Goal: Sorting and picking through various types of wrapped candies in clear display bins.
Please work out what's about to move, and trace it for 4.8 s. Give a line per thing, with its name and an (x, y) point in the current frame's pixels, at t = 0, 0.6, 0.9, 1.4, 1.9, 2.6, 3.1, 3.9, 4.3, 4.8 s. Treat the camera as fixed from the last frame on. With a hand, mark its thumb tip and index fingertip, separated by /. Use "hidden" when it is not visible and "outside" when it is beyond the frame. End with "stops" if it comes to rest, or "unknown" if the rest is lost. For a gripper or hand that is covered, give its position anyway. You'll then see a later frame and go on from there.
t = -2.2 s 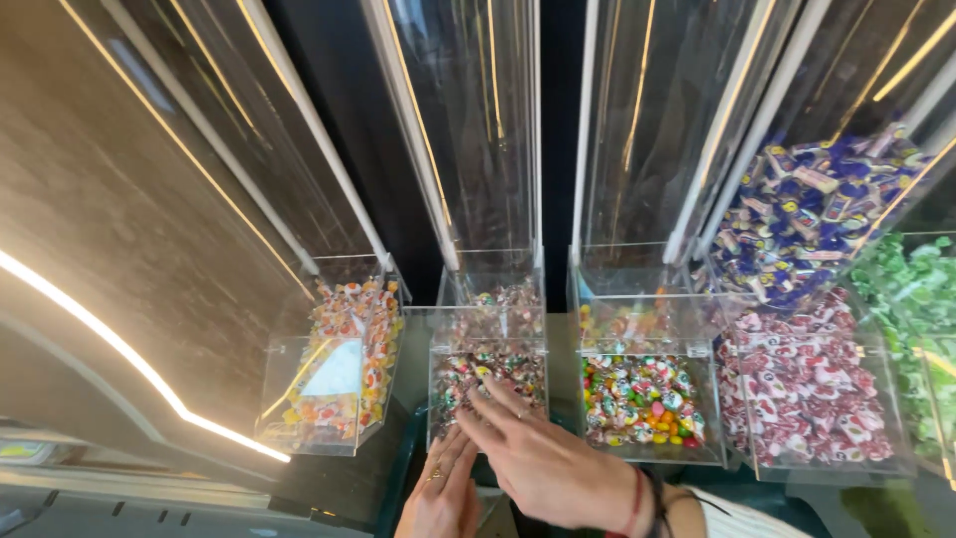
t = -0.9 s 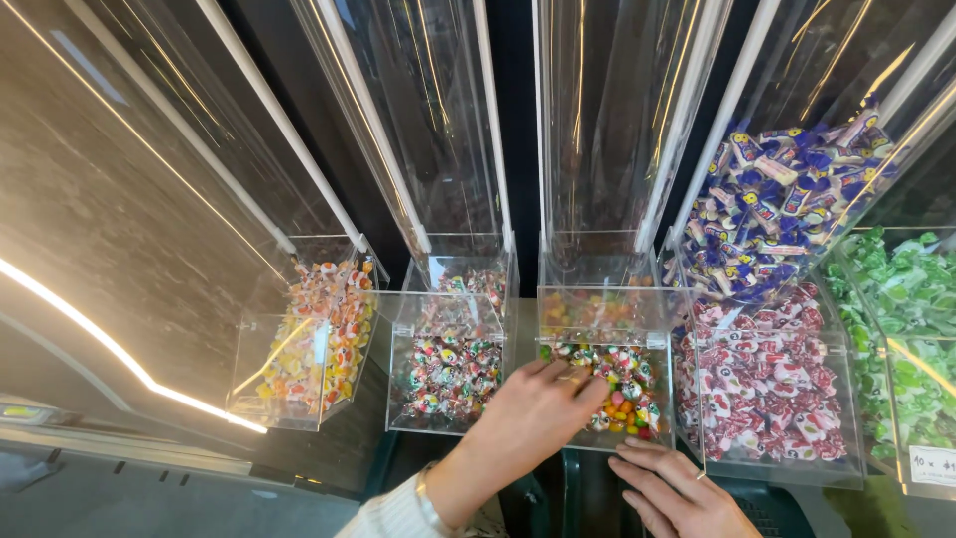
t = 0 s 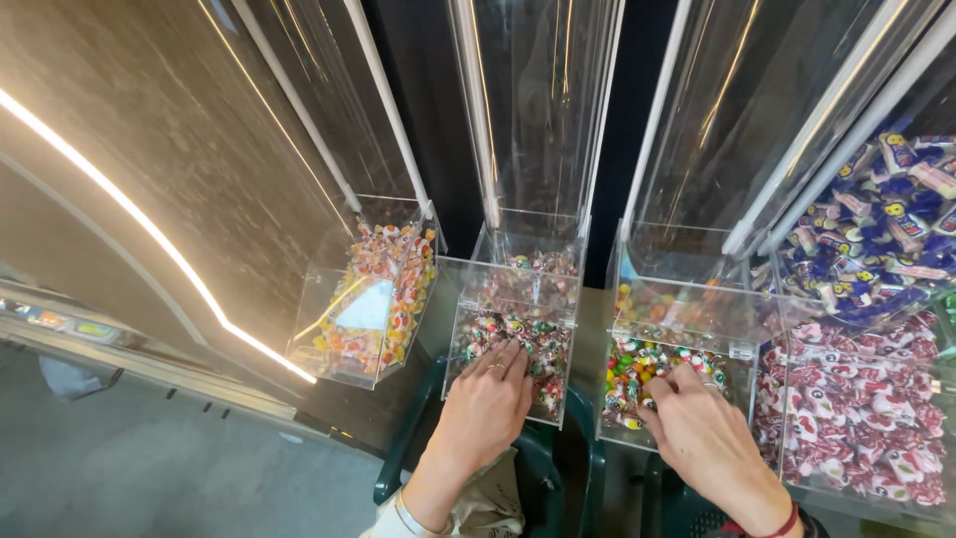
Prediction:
left hand: (527, 382)/(520, 355) (511, 435)/(502, 400) (507, 438)/(500, 398) (561, 415)/(569, 392) (665, 418)/(664, 409) (511, 399)/(527, 371) (553, 377)/(549, 327) (507, 449)/(508, 416) (502, 443)/(508, 410) (513, 431)/(518, 403)
right hand: (639, 411)/(651, 395) (534, 389)/(529, 372) (543, 352)/(546, 302) (668, 484)/(658, 450) (694, 485)/(676, 455) (677, 464)/(676, 433) (650, 459)/(660, 414) (520, 380)/(528, 356) (530, 349)/(550, 326) (602, 500)/(588, 458)

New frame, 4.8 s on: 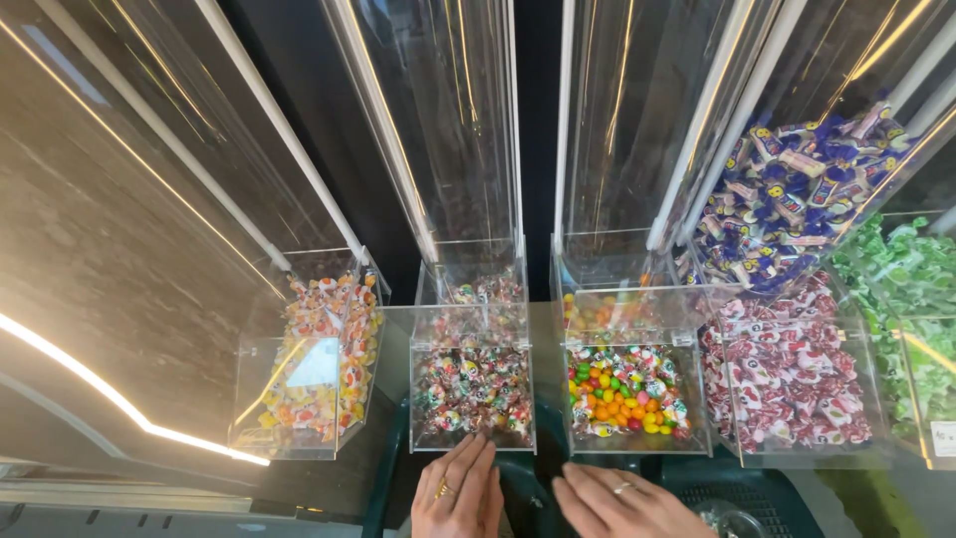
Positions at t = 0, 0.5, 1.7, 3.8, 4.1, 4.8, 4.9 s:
left hand: (492, 469)/(490, 439) (629, 443)/(623, 435) (479, 418)/(478, 369) (675, 423)/(675, 418) (618, 434)/(628, 412) (487, 425)/(473, 375) (497, 410)/(479, 357)
right hand: (593, 513)/(571, 475) (668, 471)/(662, 442) (600, 418)/(591, 398) unknown

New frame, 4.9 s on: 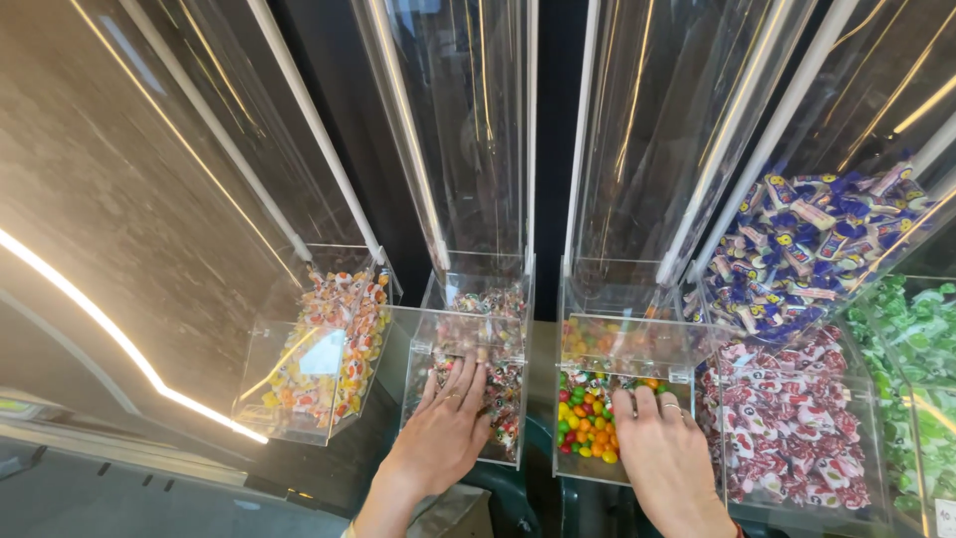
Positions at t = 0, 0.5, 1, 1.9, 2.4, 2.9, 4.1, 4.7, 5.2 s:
left hand: (485, 417)/(476, 364) (508, 363)/(499, 309) (468, 443)/(463, 388) (451, 505)/(435, 435) (452, 506)/(434, 440) (550, 484)/(567, 459) (483, 431)/(483, 396) (509, 392)/(485, 334) (514, 385)/(488, 325)
right hand: (637, 426)/(630, 403) (639, 428)/(632, 393) (563, 448)/(557, 428) (454, 408)/(451, 349) (446, 422)/(447, 371) outside/(625, 524) (637, 445)/(617, 408) (622, 439)/(599, 401) (622, 440)/(596, 403)

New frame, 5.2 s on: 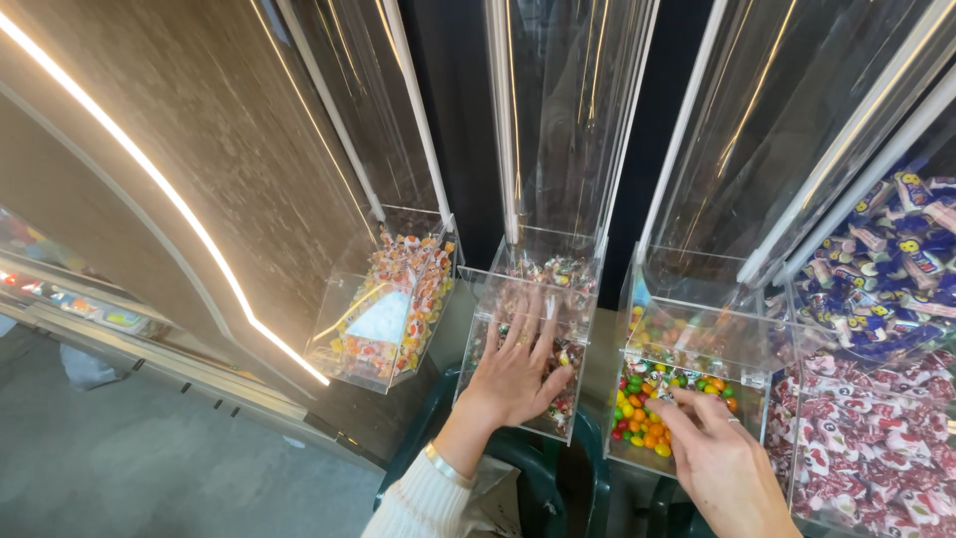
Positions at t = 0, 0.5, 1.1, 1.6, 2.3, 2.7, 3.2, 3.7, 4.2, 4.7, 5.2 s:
left hand: (569, 366)/(548, 305) (487, 438)/(491, 398) (534, 405)/(533, 363) (578, 415)/(573, 390) (669, 437)/(677, 423) (515, 395)/(521, 373) (522, 440)/(524, 409) (514, 438)/(521, 412) (518, 439)/(524, 416) (718, 448)/(724, 437) (618, 435)/(631, 421)
right hand: (672, 437)/(651, 396) (526, 394)/(530, 378) (635, 532)/(619, 501) (718, 499)/(726, 478) (730, 527)/(718, 498) (734, 518)/(726, 495) (709, 446)/(718, 430) (561, 413)/(558, 388) (585, 471)/(580, 443) unknown

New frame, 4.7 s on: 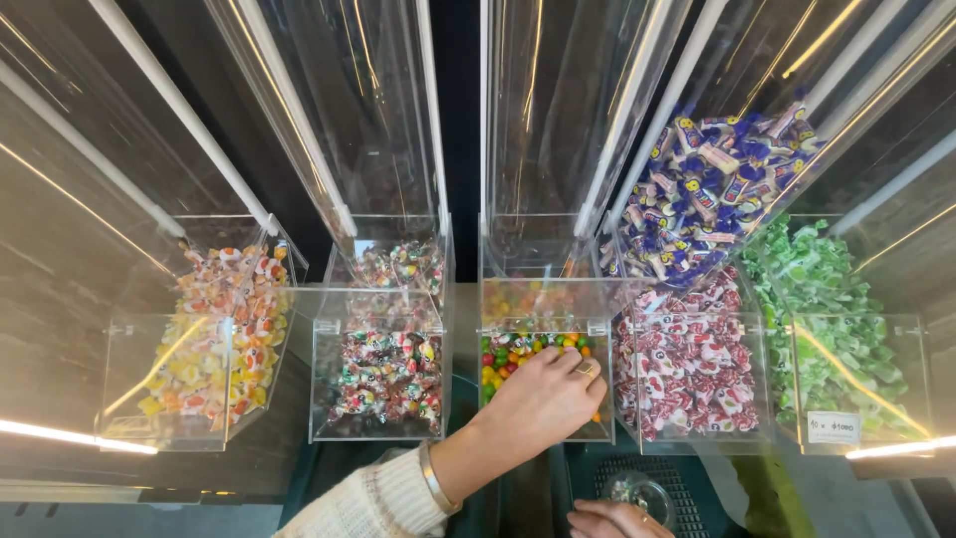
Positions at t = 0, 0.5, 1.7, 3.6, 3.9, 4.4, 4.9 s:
foil-wrapped round candy: hidden hidden hidden hidden (543, 363) (534, 392) (472, 398)
left hand: (579, 398)/(582, 385) (478, 429)/(486, 413) (369, 456)/(356, 451) (519, 361)/(522, 342) (533, 385)/(539, 346) (546, 412)/(549, 382) (473, 415)/(466, 391)

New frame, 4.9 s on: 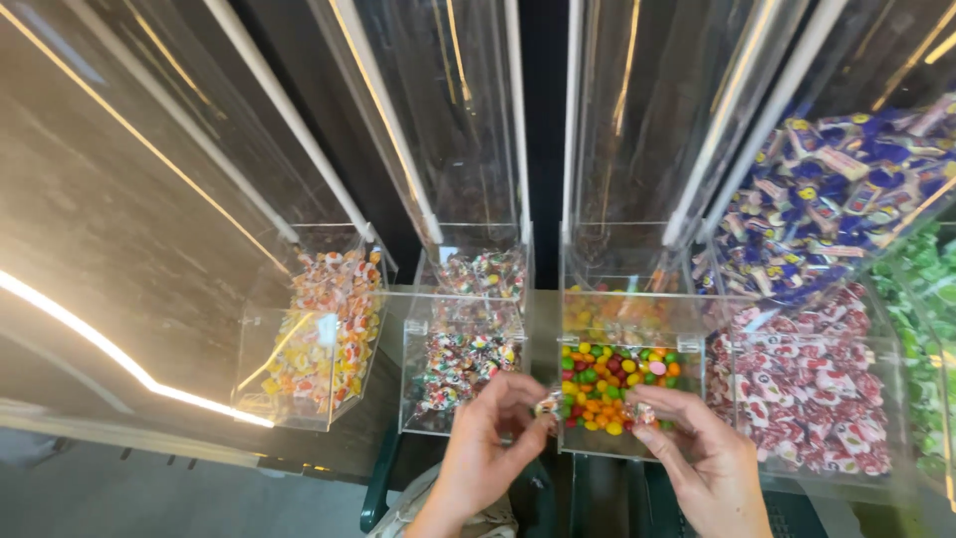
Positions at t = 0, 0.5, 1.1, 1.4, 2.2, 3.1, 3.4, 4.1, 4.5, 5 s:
red and white wrapped candy: (644, 414) (622, 451) (619, 490) (602, 469) hidden hidden hidden hidden hidden hidden
foil-wrapped round candy: hidden hidden hidden hidden hidden hidden hidden hidden (614, 374) (598, 403)
left hand: (547, 422)/(541, 397) (467, 403)/(468, 368) (502, 336)/(489, 270) (493, 363)/(481, 301) (443, 466)/(441, 419) (570, 445)/(587, 416) (651, 377)/(668, 323) (642, 375)/(647, 355) (658, 446)/(664, 412) (476, 399)/(474, 379)
right hand: (642, 429)/(640, 393) (619, 457)/(622, 430) (613, 494)/(606, 464) (599, 479)/(593, 448) (464, 384)/(470, 358) outside/(604, 509) unknown

